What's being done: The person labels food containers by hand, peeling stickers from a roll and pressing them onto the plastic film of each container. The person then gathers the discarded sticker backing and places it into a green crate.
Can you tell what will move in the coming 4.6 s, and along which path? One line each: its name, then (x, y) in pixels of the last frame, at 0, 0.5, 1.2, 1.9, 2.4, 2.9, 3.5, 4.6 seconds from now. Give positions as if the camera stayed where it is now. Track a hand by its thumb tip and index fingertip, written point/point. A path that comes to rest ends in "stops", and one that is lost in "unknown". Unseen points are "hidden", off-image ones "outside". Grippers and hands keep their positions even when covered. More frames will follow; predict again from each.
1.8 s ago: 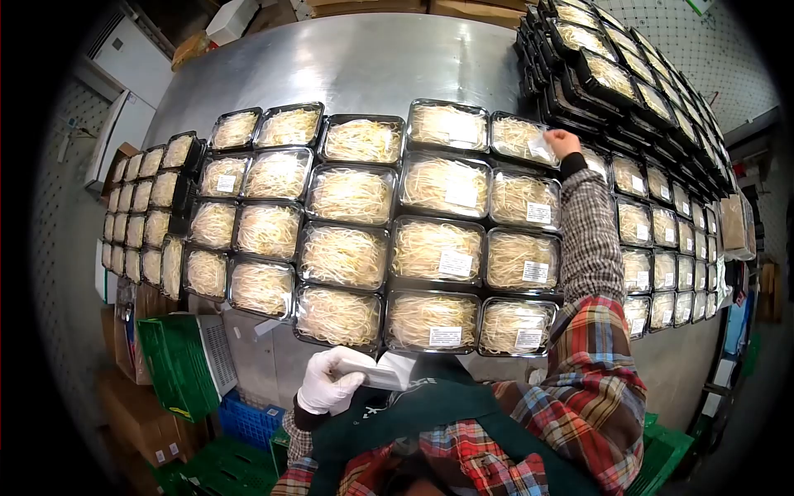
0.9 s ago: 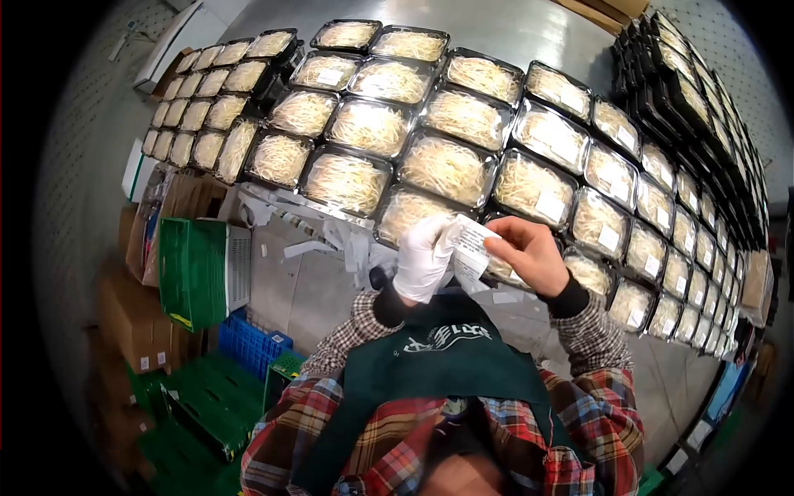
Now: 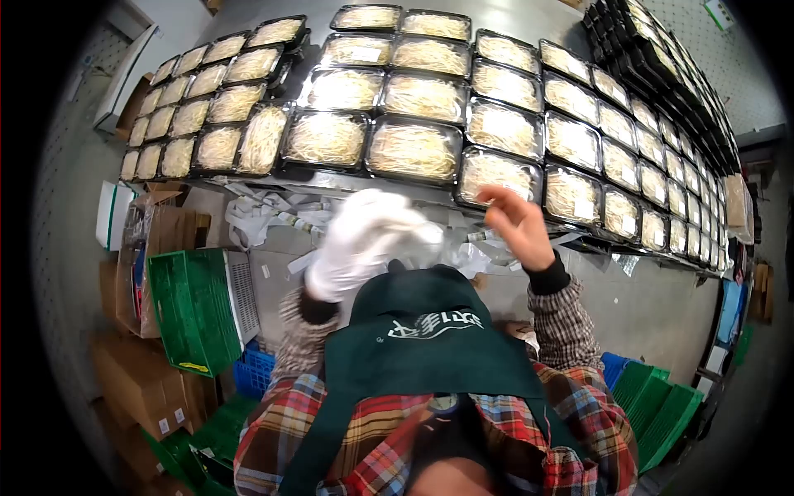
white label strip on backing paper: (422, 246) (489, 220) (494, 148) (465, 111) (476, 119) (473, 109) (464, 104) (458, 145)
white printed sticker: (532, 199) (513, 195) stops
left hand: (402, 231)/(410, 222) (492, 203)/(489, 191) (487, 130)/(488, 126) (460, 91)/(460, 82) (470, 98)/(466, 99) (479, 101)/(478, 95) (459, 88)/(459, 90) (458, 118)/(460, 116)
right hand: (483, 218)/(483, 192) (535, 159)/(537, 157) (516, 136)/(513, 130) (536, 94)/(547, 86) (504, 81)/(499, 82) (521, 50)/(530, 52) (474, 82)/(471, 83) (453, 44)/(460, 50)

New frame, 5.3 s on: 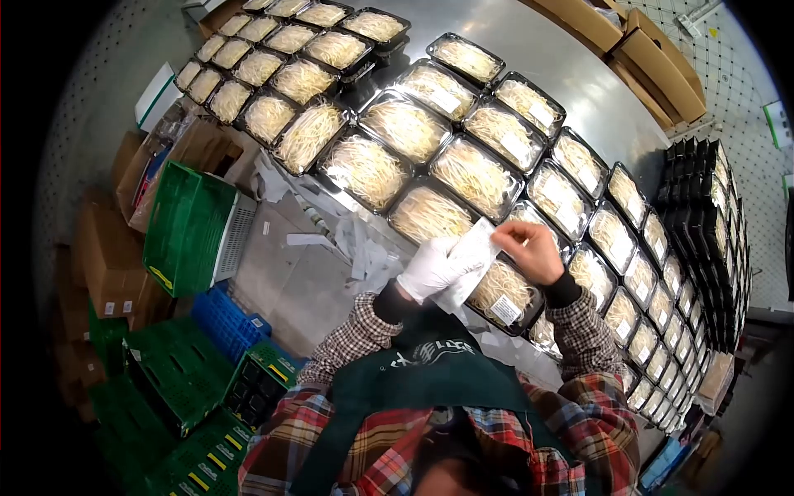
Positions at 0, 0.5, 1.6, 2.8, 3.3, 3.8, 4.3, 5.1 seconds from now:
white label strip on backing paper: (469, 260) (408, 275) (227, 264) (225, 224) (253, 213) (289, 176) (302, 139) (326, 127)
left hand: (475, 260)/(476, 254) (408, 262)/(419, 251) (206, 254)/(207, 246) (219, 216)/(227, 206) (278, 233)/(288, 220) (277, 194)/(289, 185) (316, 118)/(321, 114) (321, 123)/(331, 119)
right hand: (496, 237)/(494, 236) (488, 210)/(497, 196) (461, 207)/(483, 194) (368, 183)/(378, 168) (244, 189)/(234, 182) (414, 133)/(432, 113) (321, 105)/(309, 95) (425, 72)/(427, 69)

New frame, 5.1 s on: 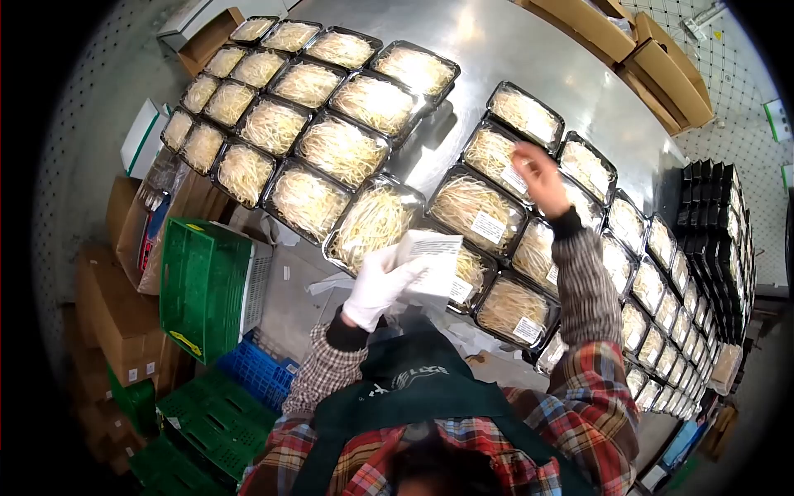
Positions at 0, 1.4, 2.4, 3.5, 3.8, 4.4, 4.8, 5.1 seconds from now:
white label strip on backing paper: (429, 263) (287, 348) (202, 327) (223, 258) (236, 231) (264, 187) (272, 170) (265, 175)
left hand: (425, 262)/(428, 246) (279, 332)/(279, 322) (191, 313)/(195, 309) (216, 251)/(220, 234) (241, 211)/(245, 199) (256, 177)/(265, 171) (285, 150)/(290, 136) (265, 167)/(273, 150)
right hand: (515, 165)/(510, 154) (285, 344)/(281, 336) (213, 304)/(210, 275) (338, 165)/(346, 143) (243, 206)/(238, 204) (373, 114)/(390, 103) (288, 113)/(272, 106) (419, 67)/(432, 66)

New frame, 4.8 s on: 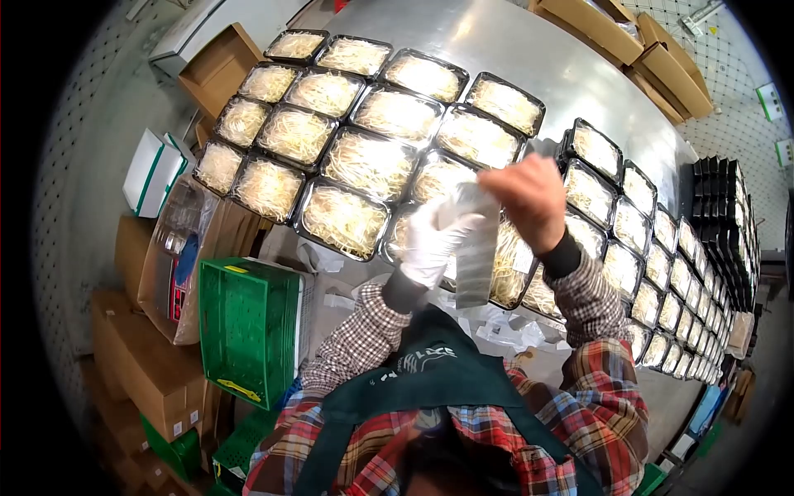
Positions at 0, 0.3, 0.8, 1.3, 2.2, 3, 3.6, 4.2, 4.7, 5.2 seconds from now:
white label strip on backing paper: (475, 242) (449, 243) (425, 236) (322, 216) (359, 241) (304, 251) (358, 319) (258, 274) (281, 303) (273, 285)
white printed sticker: hidden hidden hidden hidden (368, 131) (391, 127) stops
white printed sticker: hidden hidden hidden hidden hidden (289, 237) (356, 188) (338, 184) stops
left hand: (475, 217)/(472, 200) (449, 235)/(447, 212) (419, 207)/(415, 189) (315, 210)/(317, 191) (351, 246)/(361, 235) (286, 249)/(293, 207) (343, 321)/(350, 307) (246, 254)/(257, 254) (279, 301)/(294, 294) (273, 270)/(283, 272)
right hand: (498, 185)/(487, 177) (516, 106)/(525, 105) (442, 202)/(435, 192) (444, 72)/(457, 78) (369, 128)/(378, 134) (312, 250)/(316, 234) (385, 186)/(394, 190) (265, 261)/(269, 244) (341, 234)/(358, 238) (271, 280)/(284, 273)

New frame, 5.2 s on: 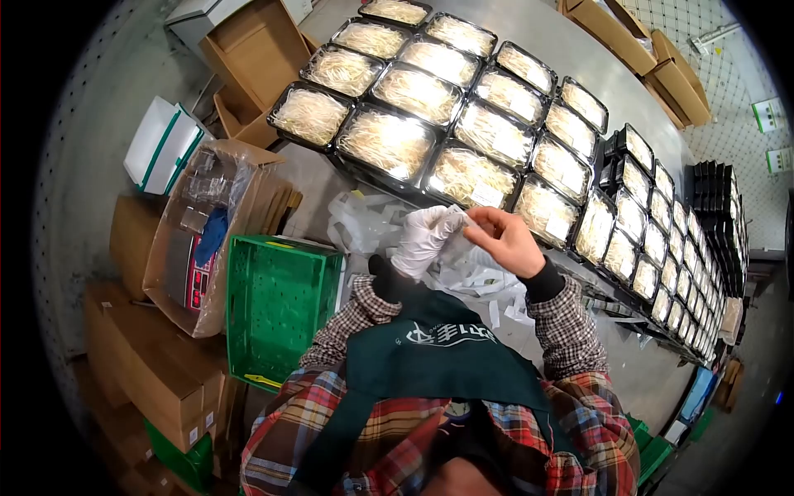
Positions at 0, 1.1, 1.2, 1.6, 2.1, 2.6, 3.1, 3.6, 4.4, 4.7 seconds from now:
white label strip on backing paper: (457, 236) (338, 194) (355, 187) (393, 194) (390, 149) (412, 144) (392, 127) (450, 120) (411, 99) (398, 115)
white printed sticker: hidden hidden hidden hidden hidden hidden hidden hidden (400, 58) (418, 1)
left hand: (459, 219)/(463, 223) (333, 179)/(340, 167) (347, 170)/(353, 169) (399, 177)/(407, 172) (387, 135)/(393, 130) (412, 121)/(411, 124) (387, 108)/(390, 104) (455, 108)/(454, 107) (404, 72)/(405, 72) (395, 97)/(399, 96)
right hand: (469, 227)/(471, 222) (401, 151)/(421, 151) (406, 155)/(421, 155) (444, 103)/(448, 109) (435, 106)/(445, 107) (422, 123)/(424, 124) (451, 63)/(465, 60) (456, 68)/(454, 71) (419, 68)/(417, 75) (425, 1)/(429, 9)

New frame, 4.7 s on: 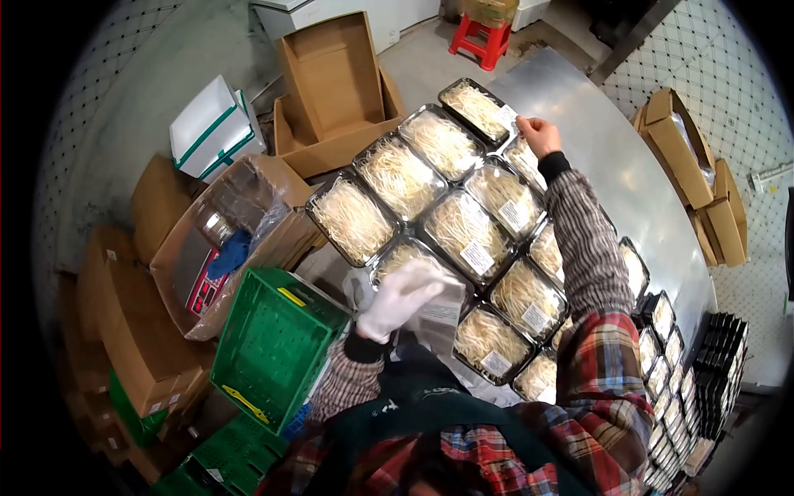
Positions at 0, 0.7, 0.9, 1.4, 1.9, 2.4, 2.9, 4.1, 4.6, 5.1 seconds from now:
white label strip on backing paper: (437, 308) (412, 288) (422, 308) (398, 307) (389, 336) (359, 321) (358, 372) (512, 414) (507, 396) (449, 435)
white printed sticker: (507, 118) (487, 122) (487, 122) (487, 122) hidden hidden hidden hidden hidden hidden
white printed sticker: hidden (413, 260) (461, 177) (457, 153) (457, 153) (457, 153) (457, 153) hidden hidden hidden
white printed sticker: hidden hidden hidden hidden hidden (355, 303) (346, 241) (357, 239) (357, 239) hidden
left hand: (441, 287)/(446, 280) (412, 256)/(410, 269) (432, 285)/(430, 281) (390, 281)/(395, 279) (392, 317)/(397, 309) (357, 295)/(362, 299) (354, 368)/(367, 358) (491, 364)/(472, 345) (476, 392)/(480, 387) (459, 422)/(459, 415)
right hand: (515, 118)/(516, 128) (427, 264)/(426, 259) (468, 175)/(468, 181) (434, 205)/(437, 206) (418, 180)/(429, 184) (361, 309)/(367, 310) (346, 226)/(371, 233) (567, 414)/(561, 422) (561, 421)/(556, 431) (464, 446)/(467, 446)

